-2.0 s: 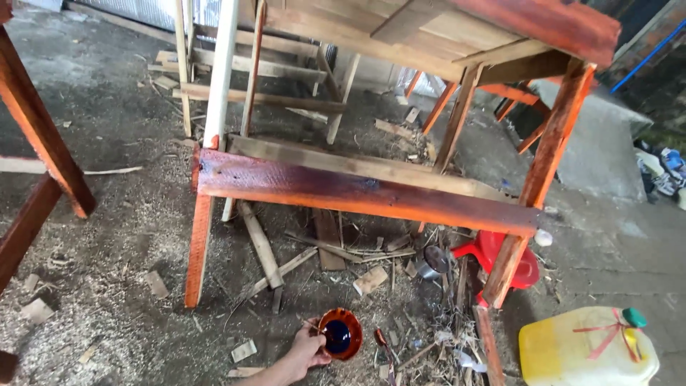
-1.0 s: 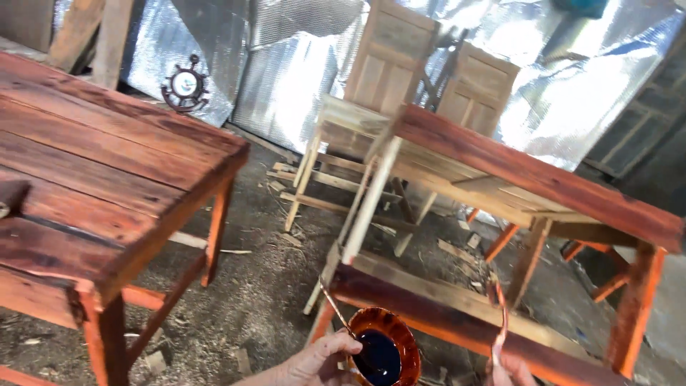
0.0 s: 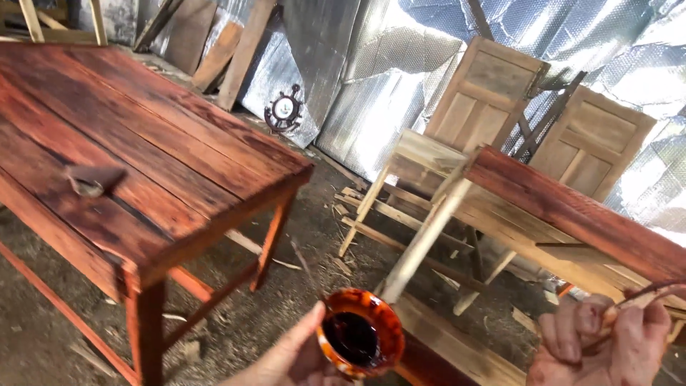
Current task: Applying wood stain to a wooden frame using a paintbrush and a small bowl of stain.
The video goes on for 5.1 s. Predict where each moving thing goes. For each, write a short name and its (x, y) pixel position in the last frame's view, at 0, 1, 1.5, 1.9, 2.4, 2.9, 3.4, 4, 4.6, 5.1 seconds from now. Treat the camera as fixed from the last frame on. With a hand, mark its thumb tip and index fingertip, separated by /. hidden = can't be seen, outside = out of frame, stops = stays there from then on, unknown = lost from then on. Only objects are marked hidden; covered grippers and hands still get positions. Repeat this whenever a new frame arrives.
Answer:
small orange stain bowl: (360, 332) (371, 339) (364, 335) (369, 337) (372, 336) (374, 333) (369, 320) (362, 302) (342, 292) (340, 288)
toothbrush-like stain brush: (641, 297) (466, 364) (431, 366) (437, 372) (451, 362) (447, 339) (445, 344) (442, 332) (439, 323) (462, 287)
metal spoon: (311, 277) (334, 291) (337, 290) (341, 288) (339, 288) (342, 285) (331, 275) (326, 268) (297, 261) (293, 256)
left hand: (329, 307)/(365, 323) (346, 318)/(348, 306) (345, 316)/(352, 309) (350, 319)/(354, 311) (351, 317)/(357, 312) (354, 312)/(360, 306) (345, 303)/(341, 303) (339, 286)/(343, 285) (314, 279)/(307, 278) (313, 276)/(305, 273)
right hand: (628, 303)/(644, 300) (486, 380)/(477, 372) (455, 382)/(448, 372) outside/(450, 380) (485, 382)/(475, 366) (490, 356)/(477, 338) (472, 362)/(470, 351) (528, 316)/(492, 283) (468, 322)/(461, 308) (486, 312)/(463, 292)

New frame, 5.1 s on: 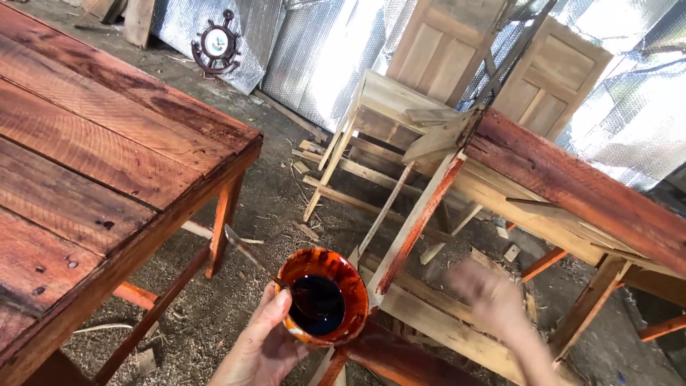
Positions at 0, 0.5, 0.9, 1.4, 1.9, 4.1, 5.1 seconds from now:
small orange stain bowl: (322, 296) (321, 297) (325, 299) (323, 302) (296, 291) (351, 311) (362, 325)
toothbrush-like stain brush: (451, 265) (476, 226) (497, 193) (504, 203) (408, 330) hidden (499, 166)
metal spoon: (257, 264) (256, 262) (260, 262) (256, 267) (223, 265) (297, 289) (315, 296)
left hand: (286, 291)/(274, 278) (287, 288)/(287, 277) (292, 290)/(298, 277) (293, 300)/(309, 276) (259, 291)/(279, 274) (324, 312)/(328, 295) (335, 326)/(337, 309)
right hand: (476, 290)/(452, 270) (459, 300)/(446, 291) (507, 209)/(509, 214) (510, 211)/(511, 219) (445, 333)/(437, 331) (438, 317)/(447, 288) (537, 210)/(526, 187)

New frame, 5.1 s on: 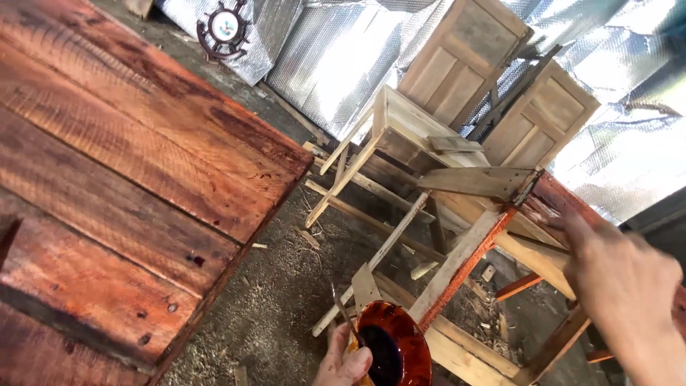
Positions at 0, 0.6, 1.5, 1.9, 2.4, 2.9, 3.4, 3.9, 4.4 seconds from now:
small orange stain bowl: (391, 346) (391, 347) (376, 334) (376, 334) (368, 329) (367, 326) (358, 319) (340, 299) (348, 302)
toothbrush-like stain brush: (547, 218) (532, 212) hidden hidden (445, 348) (478, 323) (461, 309) (457, 317) (483, 286)
metal spoon: (345, 313) (350, 310) (331, 304) (324, 304) (315, 301) (317, 298) (306, 294) (286, 280) (297, 284)
left hand: (368, 347)/(364, 327) (365, 333)/(359, 322) (353, 330)/(349, 314) (353, 331)/(360, 309) (340, 325)/(346, 310) (342, 323)/(354, 313) (338, 309)/(352, 291) (318, 301)/(330, 285) (329, 298)/(334, 282)
right hand: (580, 264)/(570, 241) (557, 224)/(535, 200) (508, 359)/(481, 319) (477, 348)/(471, 328) (478, 346)/(463, 347) (480, 350)/(475, 353) (448, 322)/(442, 318) (441, 331)/(444, 335) (474, 295)/(471, 296)

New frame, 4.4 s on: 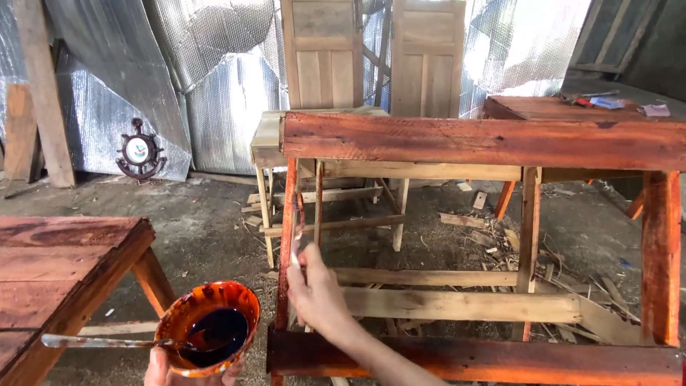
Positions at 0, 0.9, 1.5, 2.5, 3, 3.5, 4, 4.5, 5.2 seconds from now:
small orange stain bowl: (209, 328) (265, 348) (303, 358) (294, 348) (269, 343) (260, 345) (208, 339) (193, 340) (188, 337)
toothbrush-like stain brush: (297, 244) (356, 314) (374, 351) (363, 358) (358, 322) (377, 273) (301, 319) (295, 284) (293, 197)
metal spoon: (126, 343) (183, 344) (243, 341) (220, 336) (193, 335) (185, 339) (121, 349) (103, 349) (98, 352)
left hand: (156, 339)/(201, 318) (219, 362)/(246, 315) (270, 368)/(267, 338) (255, 358)/(261, 336) (231, 352)/(249, 330) (221, 355)/(239, 330) (161, 354)/(196, 326) (145, 355)/(181, 331) (136, 352)/(174, 328)
right hand: (290, 258)/(292, 260) (386, 325)/(382, 314) (404, 355)/(405, 347) (378, 368)/(370, 373) (392, 335)/(386, 317) (387, 303)/(379, 304) (297, 342)/(299, 353) (285, 308)/(284, 306) (288, 208)/(284, 207)

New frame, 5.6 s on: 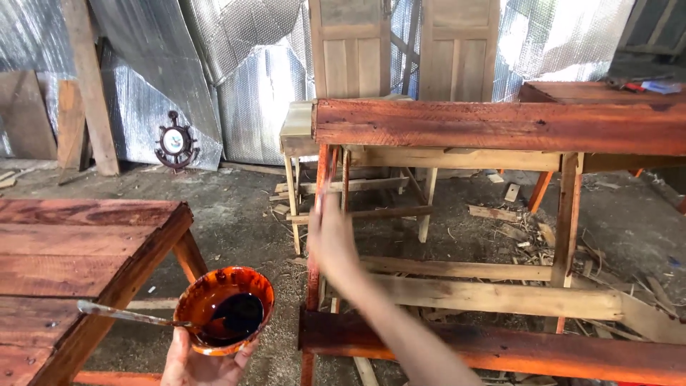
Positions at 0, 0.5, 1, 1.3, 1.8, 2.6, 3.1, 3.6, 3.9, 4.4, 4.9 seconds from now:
small orange stain bowl: (224, 310) (220, 306) (218, 310) (214, 313) (216, 319) (224, 322) (229, 323) (235, 324) (238, 319) (230, 324) (227, 328)
toothbrush-like stain brush: (325, 188) (320, 264) (319, 270) (311, 244) (322, 288) (326, 269) (329, 252) (325, 246) (327, 292) (320, 290) (315, 281)
metal spoon: (147, 318) (136, 316) (133, 322) (129, 325) (127, 332) (137, 332) (146, 332) (151, 331) (155, 325) (146, 333) (138, 338)
left hand: (181, 322)/(210, 298) (174, 325)/(204, 297) (173, 330)/(200, 303) (167, 333)/(199, 305) (166, 340)/(200, 311) (173, 339)/(211, 307) (181, 340)/(218, 309) (186, 339)/(222, 312) (191, 340)/(217, 312) (183, 342)/(216, 311) (177, 350)/(208, 317)
right hand: (313, 217)/(313, 213) (309, 295)/(307, 285) (308, 295)/(303, 288) (303, 266)/(307, 246) (309, 327)/(310, 316) (317, 284)/(317, 285) (318, 266)/(320, 263) (316, 266)/(317, 263) (322, 309)/(322, 301) (306, 314)/(309, 304) (317, 288)/(304, 320)

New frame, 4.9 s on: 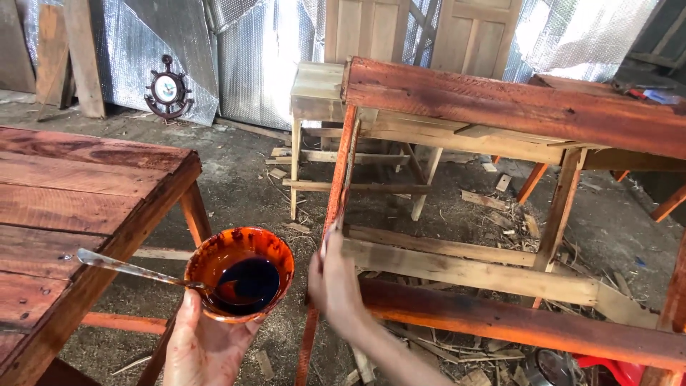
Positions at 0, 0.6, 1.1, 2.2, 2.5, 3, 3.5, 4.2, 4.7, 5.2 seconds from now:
small orange stain bowl: (240, 274) (243, 274) (238, 272) (256, 270) (251, 270) (267, 274) (274, 277) (260, 280) (266, 282) (278, 289)
toothbrush-like stain brush: (327, 238) (327, 288) (361, 286) (350, 304) (377, 315) (371, 323) (353, 339) hidden hidden hidden
metal spoon: (153, 276) (161, 273) (152, 272) (187, 266) (179, 267) (191, 271) (200, 273) (180, 275) (184, 274) (205, 278)
left hand: (193, 289)/(220, 263) (201, 288)/(217, 266) (195, 289)/(222, 268) (210, 286)/(219, 280) (210, 285)/(223, 266) (230, 289)/(249, 266) (238, 293)/(256, 268) (221, 296)/(245, 266) (227, 297)/(249, 268) (241, 298)/(259, 279)
right hand: (329, 245)/(315, 274) (321, 310)/(320, 306) (359, 302)/(361, 303) (343, 309)/(357, 313) (378, 339)/(389, 335) (375, 353)/(374, 349) (356, 354)/(362, 355) (440, 360)/(444, 365) (438, 352)/(444, 352) unknown

